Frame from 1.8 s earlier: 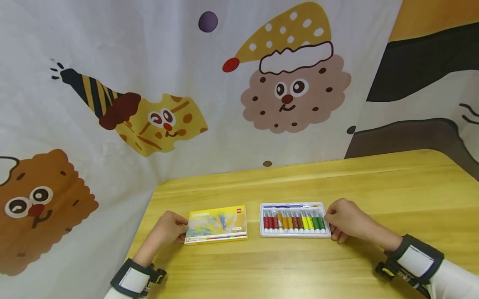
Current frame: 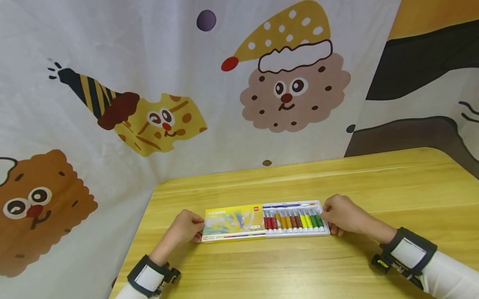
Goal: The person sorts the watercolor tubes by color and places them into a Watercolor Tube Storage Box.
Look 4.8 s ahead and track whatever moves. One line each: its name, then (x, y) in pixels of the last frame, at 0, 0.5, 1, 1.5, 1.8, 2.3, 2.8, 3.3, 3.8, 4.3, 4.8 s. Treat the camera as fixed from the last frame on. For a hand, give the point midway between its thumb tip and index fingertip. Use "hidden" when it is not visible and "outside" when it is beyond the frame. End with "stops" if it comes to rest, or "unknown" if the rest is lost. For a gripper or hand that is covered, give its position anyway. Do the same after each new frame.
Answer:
yellow watercolor box sleeve: (234, 223) (240, 218) (247, 218) (254, 217) (258, 216) (264, 214) (270, 214) (280, 213) (289, 212) (297, 212) (298, 211)
white tray of watercolor tubes: (295, 218) (300, 217) (304, 215) (306, 213) (306, 213) (307, 213) (310, 212) (320, 211) (327, 211) (333, 210) (334, 210)
left hand: (207, 226) (213, 222) (221, 220) (227, 220) (231, 220) (238, 219) (244, 219) (253, 218) (262, 218) (269, 218) (270, 218)
right hand: (325, 220) (330, 219) (334, 216) (335, 214) (334, 214) (335, 213) stops

